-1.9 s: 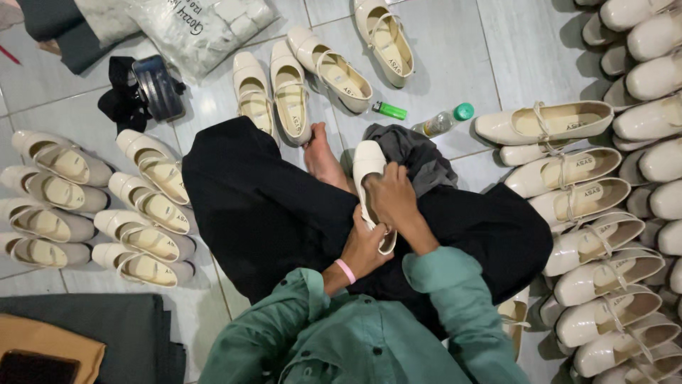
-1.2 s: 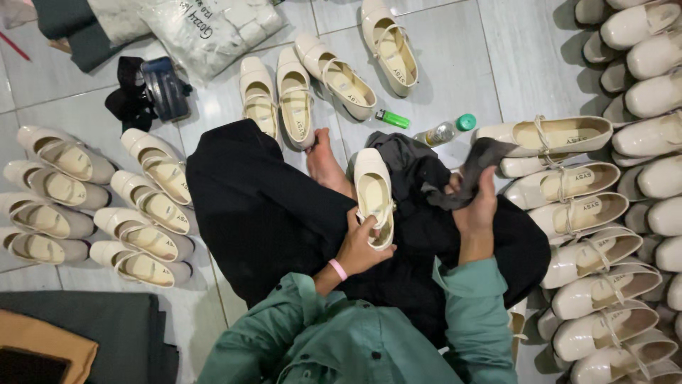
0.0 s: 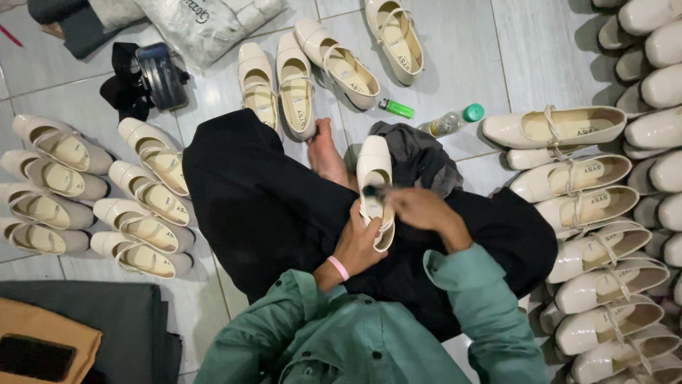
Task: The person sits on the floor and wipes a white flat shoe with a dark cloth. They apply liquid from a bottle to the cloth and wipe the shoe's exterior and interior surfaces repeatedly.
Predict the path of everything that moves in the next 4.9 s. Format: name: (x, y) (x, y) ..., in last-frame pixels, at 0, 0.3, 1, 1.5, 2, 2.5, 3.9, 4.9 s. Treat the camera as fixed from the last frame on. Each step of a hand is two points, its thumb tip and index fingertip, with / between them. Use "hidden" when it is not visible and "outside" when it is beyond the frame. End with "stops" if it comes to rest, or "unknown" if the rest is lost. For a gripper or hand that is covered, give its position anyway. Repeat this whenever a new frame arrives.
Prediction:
white flat shoe with strap: (375, 190) (371, 189) (371, 188) (370, 185) (375, 171) (368, 159) (339, 152) (371, 145)
dark gray cloth: (413, 165) (414, 160) (414, 155) (411, 160) (434, 147) (446, 138) (421, 135) (396, 191)
small clear bottle with green cap: (452, 122) (452, 122) (452, 122) (452, 122) (450, 120) (464, 111) (438, 108) (447, 100)
left hand: (384, 253)/(380, 222) (385, 246)/(378, 221) (384, 243)/(377, 218) (389, 248)/(376, 209) (380, 192)/(378, 167) (359, 184)/(371, 148) (312, 141)/(358, 126) (354, 154)/(375, 146)
right hand: (391, 203)/(389, 203) (409, 180)/(411, 192) (402, 173)/(404, 174) (382, 197)/(382, 196) (453, 114)/(485, 102) (500, 92)/(530, 96) (441, 105)/(466, 101) (386, 222)/(393, 219)

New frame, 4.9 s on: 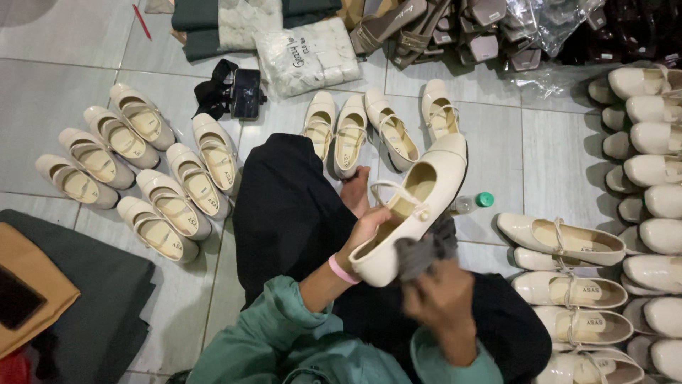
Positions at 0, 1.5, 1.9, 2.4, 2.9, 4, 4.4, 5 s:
white flat shoe with strap: (410, 210) (428, 233) (434, 247) (443, 268) (445, 279) (460, 270) (455, 264) (455, 255)
dark gray cloth: (428, 247) (452, 262) (454, 272) (468, 257) (447, 218) (447, 222) (443, 217) (429, 221)
left hand: (395, 213)/(413, 212) (405, 236)/(424, 234) (412, 252)/(430, 233) (422, 261)/(438, 224) (420, 279)/(444, 235) (426, 306)/(451, 239) (445, 322)/(444, 237) (448, 333)/(436, 226)
right hand: (413, 273)/(420, 271) (458, 282)/(477, 281) (477, 282)/(486, 283) (486, 276)/(503, 285) (497, 270)/(506, 270) (496, 268)/(506, 273) (492, 262)/(498, 265) (451, 300)/(467, 303)

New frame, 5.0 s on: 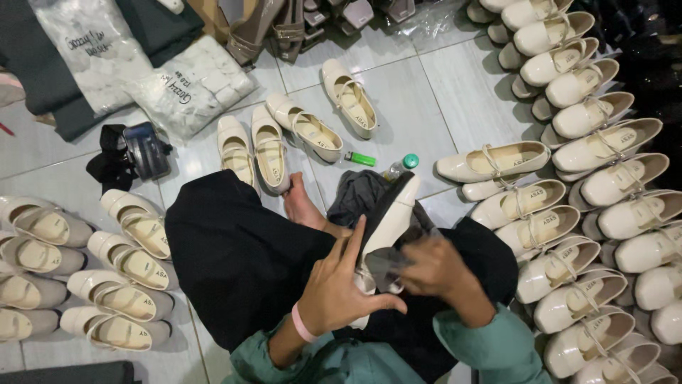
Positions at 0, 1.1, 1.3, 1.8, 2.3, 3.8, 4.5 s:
white flat shoe with strap: (386, 235) (367, 272) (375, 257) (355, 259) (348, 232) (358, 236) (351, 216)
dark gray cloth: (360, 203) (373, 230) (363, 214) (380, 252) (390, 248) (373, 265) (373, 244)
left hand: (406, 311)/(360, 213) (373, 293)/(362, 247) (367, 328)/(356, 234) (352, 339)/(342, 217) (318, 238)/(337, 192) (343, 238)/(355, 209) (341, 229)/(336, 191)
right hand: (407, 267)/(421, 264) (396, 287)/(410, 287) (414, 243)/(415, 249) (388, 278)/(394, 272) (402, 284)/(409, 291) (378, 310)/(382, 310) (366, 293)/(375, 281)

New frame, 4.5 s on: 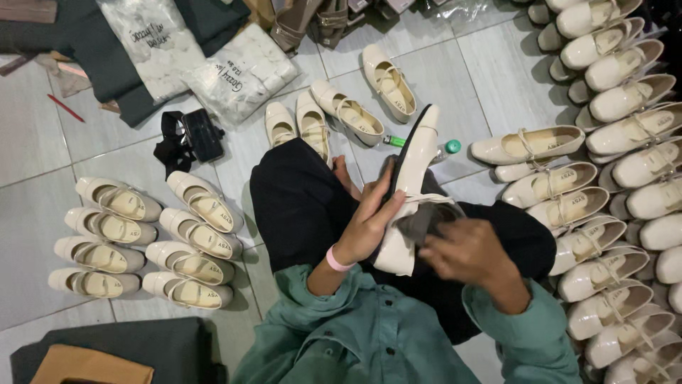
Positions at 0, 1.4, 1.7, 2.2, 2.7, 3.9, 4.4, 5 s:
white flat shoe with strap: (408, 190) (419, 192) (409, 192) (378, 181) (368, 193) (329, 191) (370, 197) (361, 181)
dark gray cloth: (428, 215) (426, 235) (431, 242) (427, 212) (419, 206) (419, 185) (422, 185) (435, 190)
small clear bottle with green cap: (443, 151) (443, 151) (443, 151) (443, 151) (443, 151) (433, 158) (441, 158) (504, 161)
left hand: (400, 200)/(393, 166) (393, 201)/(397, 172) (401, 198)/(393, 166) (368, 180)/(347, 156) (356, 195)/(364, 178) (317, 206)/(316, 183) (345, 206)/(339, 173) (370, 219)/(331, 180)
right hand: (421, 259)/(429, 248) (429, 270)/(437, 267) (425, 291)/(447, 282) (425, 269)/(442, 266) (404, 262)/(408, 254) (439, 162)/(453, 155) (441, 148)/(469, 151) (517, 168)/(499, 159)

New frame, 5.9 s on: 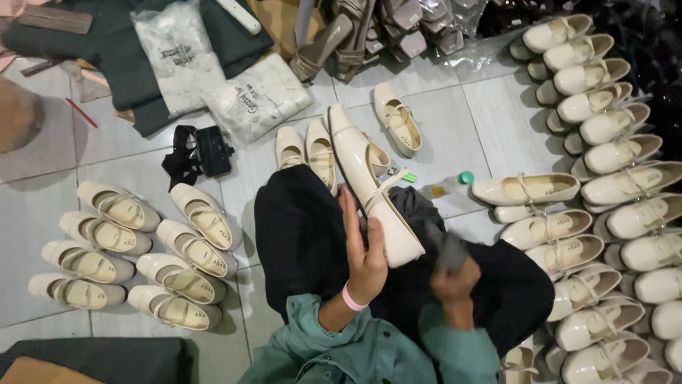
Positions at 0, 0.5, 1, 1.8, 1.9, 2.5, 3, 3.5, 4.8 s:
white flat shoe with strap: (372, 187) (356, 183) (355, 190) (369, 191) (370, 183) (413, 226) (424, 231) (431, 242) (432, 220)
dark gray cloth: (428, 226) (421, 231) (423, 235) (427, 241) (422, 232) (421, 257) (424, 275) (426, 271) (435, 259)
left hand: (376, 220)/(348, 188) (381, 235)/(341, 204) (377, 236)/(339, 205) (380, 237)/(352, 201) (380, 238)/(354, 200) (393, 234)/(402, 210) (403, 239)/(413, 215) (408, 245)/(419, 218) (413, 240)/(414, 208)
right hand: (443, 251)/(446, 241) (412, 275)/(421, 276) (410, 277)/(420, 278) (413, 282)/(427, 284) (412, 280)/(426, 281) (421, 287)/(433, 280) (428, 310)/(442, 301) (431, 309)/(439, 298) (427, 298)/(434, 287)

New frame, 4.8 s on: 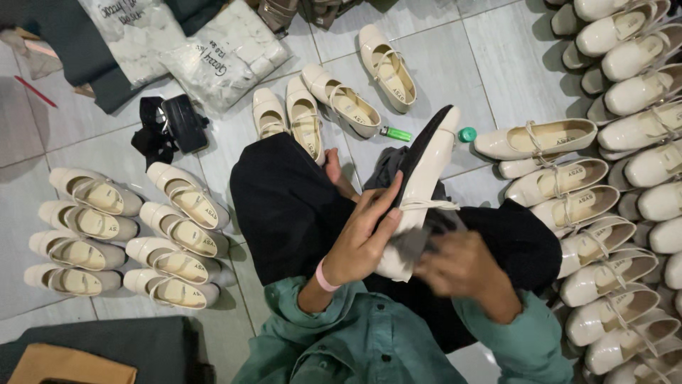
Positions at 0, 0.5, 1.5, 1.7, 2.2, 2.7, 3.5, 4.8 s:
white flat shoe with strap: (419, 192) (394, 177) (337, 165) (340, 167) (341, 173) (358, 195) (389, 200) (362, 187)
dark gray cloth: (426, 229) (425, 227) (411, 209) (411, 211) (408, 210) (413, 204) (417, 233) (413, 196)
left hand: (397, 216)/(399, 178) (379, 204)/(374, 165) (342, 223)/(323, 185) (344, 226)/(327, 188) (346, 224)/(325, 191) (337, 206)/(355, 186) (363, 209)/(401, 195) (361, 218)/(342, 189)
right hand: (418, 271)/(425, 260) (413, 283)/(425, 274) (391, 267)/(403, 267) (391, 271)/(406, 273) (388, 268)/(403, 269) (395, 242)/(397, 227) (388, 269)/(384, 262) (430, 228)/(425, 242)

